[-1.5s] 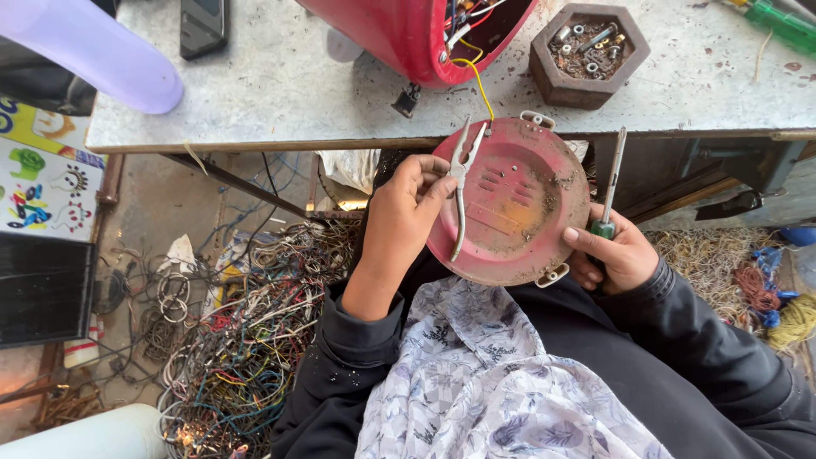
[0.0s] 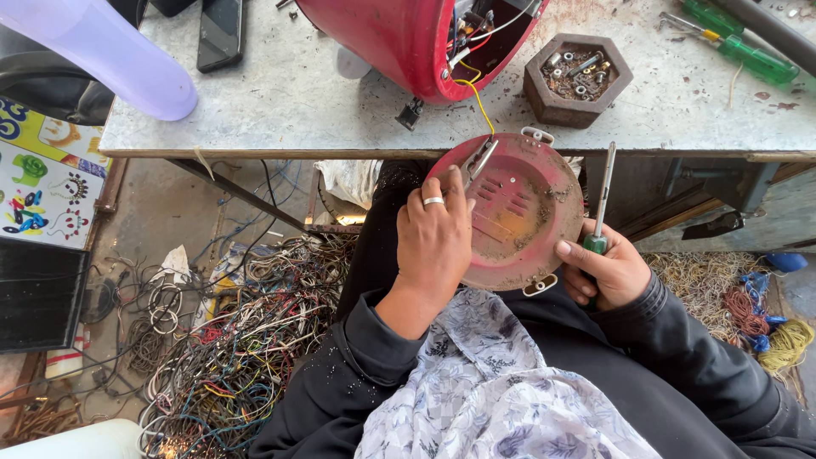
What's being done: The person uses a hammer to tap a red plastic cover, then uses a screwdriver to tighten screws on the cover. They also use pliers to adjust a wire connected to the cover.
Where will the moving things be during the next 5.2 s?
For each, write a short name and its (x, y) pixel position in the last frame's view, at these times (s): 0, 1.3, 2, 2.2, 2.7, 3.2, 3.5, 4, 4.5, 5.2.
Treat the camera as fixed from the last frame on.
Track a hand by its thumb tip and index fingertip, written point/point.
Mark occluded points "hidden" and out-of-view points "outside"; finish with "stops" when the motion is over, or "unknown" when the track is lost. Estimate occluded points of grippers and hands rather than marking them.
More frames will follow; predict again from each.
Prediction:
round red cover plate: (510, 212) (466, 241) (477, 235) (479, 231) (481, 226) (487, 232) (485, 229) (479, 222) (484, 226) (490, 220)
dark green-handled screwdriver: (598, 229) (560, 226) (578, 223) (586, 214) (590, 209) (595, 190) (584, 182) (604, 179) (574, 175) (578, 163)
left hand: (471, 204)/(450, 166) (449, 246)/(458, 230) (467, 242)/(475, 220) (470, 241)/(478, 218) (483, 253)/(483, 210) (475, 235)/(489, 218) (472, 229)/(491, 214) (476, 215)/(503, 210) (477, 207)/(504, 204) (484, 202)/(510, 202)
right hand: (565, 246)/(559, 240) (578, 237)/(552, 215) (596, 224)/(570, 213) (606, 215)/(575, 208) (609, 206)/(579, 204) (607, 201)/(576, 181) (634, 211)/(568, 167) (609, 179)/(597, 176) (608, 201)/(569, 164) (591, 192)/(569, 155)

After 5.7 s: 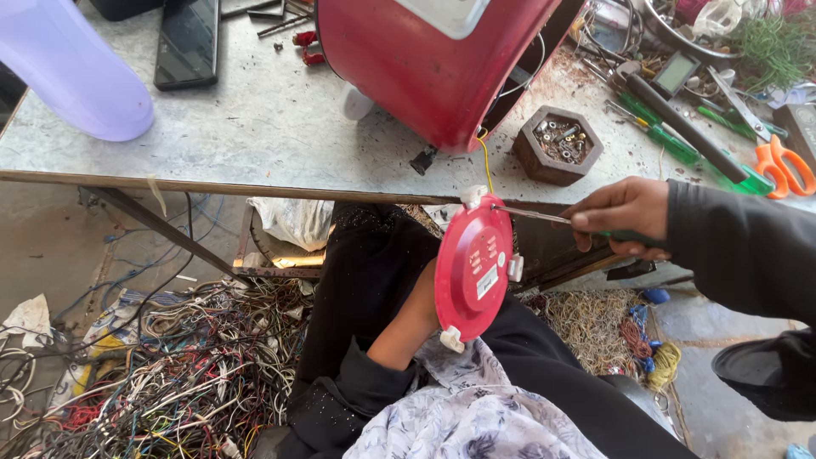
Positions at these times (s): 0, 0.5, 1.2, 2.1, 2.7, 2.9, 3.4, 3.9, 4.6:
round red cover plate: (474, 268) (474, 268) (456, 273) (492, 260) (502, 246) (507, 250) (490, 251) (488, 259) (487, 265)
metal long-nose pliers: hidden hidden hidden (471, 226) (460, 217) (454, 215) (450, 218) (447, 223) (466, 212)
dark green-handled screwdriver: (576, 224) (569, 220) (540, 222) (526, 257) (582, 225) (583, 220) (565, 198) (554, 204) (548, 202)
left hand: (466, 250)/(488, 245) (472, 260)/(483, 248) (456, 256)/(456, 235) (482, 258)/(457, 222) (468, 251)/(445, 211) (455, 248)/(439, 209) (441, 225)/(436, 209) (449, 229)/(426, 218) (476, 206)/(452, 202)
right hand: (577, 220)/(585, 241) (601, 239)/(577, 215) (584, 253)/(543, 225) (498, 319)/(510, 255) (574, 249)/(569, 225) (577, 240)/(571, 216) (563, 219)/(551, 195) (554, 221)/(540, 197) (545, 220)/(535, 199)

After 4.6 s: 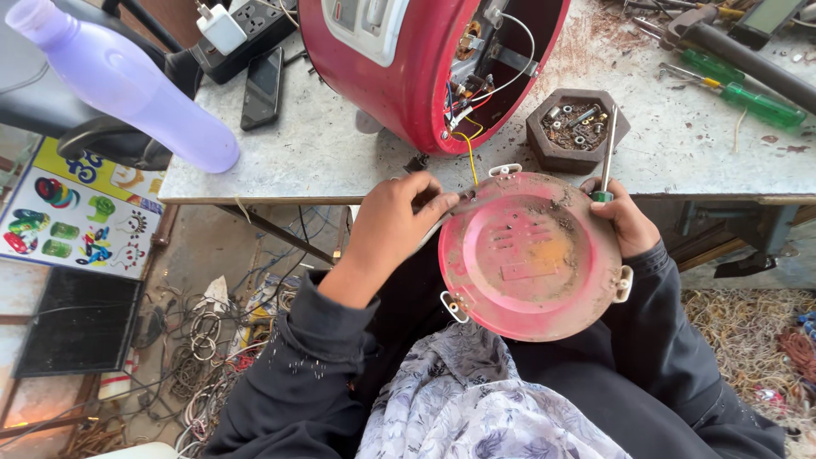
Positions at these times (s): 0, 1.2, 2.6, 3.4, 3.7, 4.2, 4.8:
round red cover plate: (529, 256) (504, 241) (525, 243) (527, 244) (526, 243) (520, 239) (516, 248)
metal long-nose pliers: (446, 207) hidden (437, 193) (435, 195) (436, 192) (436, 199) (437, 213)
dark green-handled screwdriver: (603, 185) (585, 185) (611, 176) (610, 177) (608, 176) (602, 172) (593, 180)
left hand: (452, 200)/(436, 198) (528, 230)/(529, 230) (433, 213)/(410, 213) (418, 199)/(434, 173) (420, 200)/(434, 173) (416, 204)/(429, 184) (428, 287)/(425, 204)
right hand: (599, 206)/(587, 183) (576, 207)/(575, 193) (599, 200)/(595, 174) (600, 198)/(593, 171) (598, 196)/(589, 171) (593, 196)/(585, 168) (585, 197)/(575, 173)

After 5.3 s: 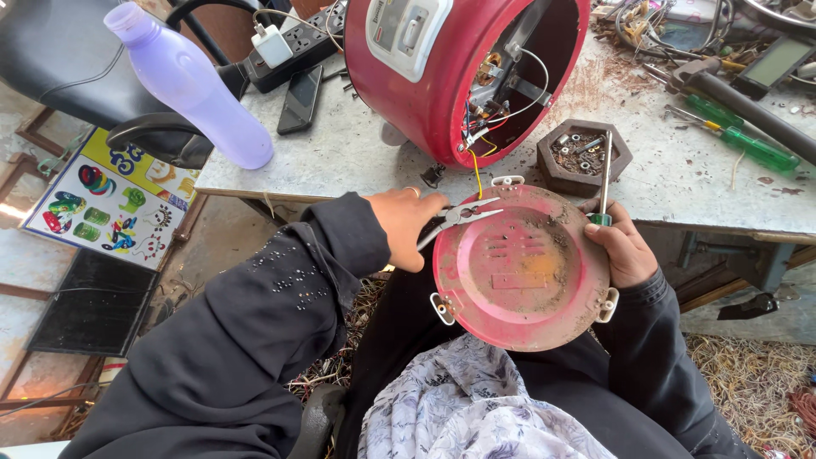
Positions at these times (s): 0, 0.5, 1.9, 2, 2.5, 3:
metal long-nose pliers: (453, 217) (452, 211) (450, 201) (450, 203) (465, 215) (454, 194)
left hand: (416, 263)/(442, 201) (436, 213)/(438, 207) (434, 201)/(443, 188) (432, 201)/(441, 189) (453, 219)/(461, 194) (434, 200)/(444, 176)

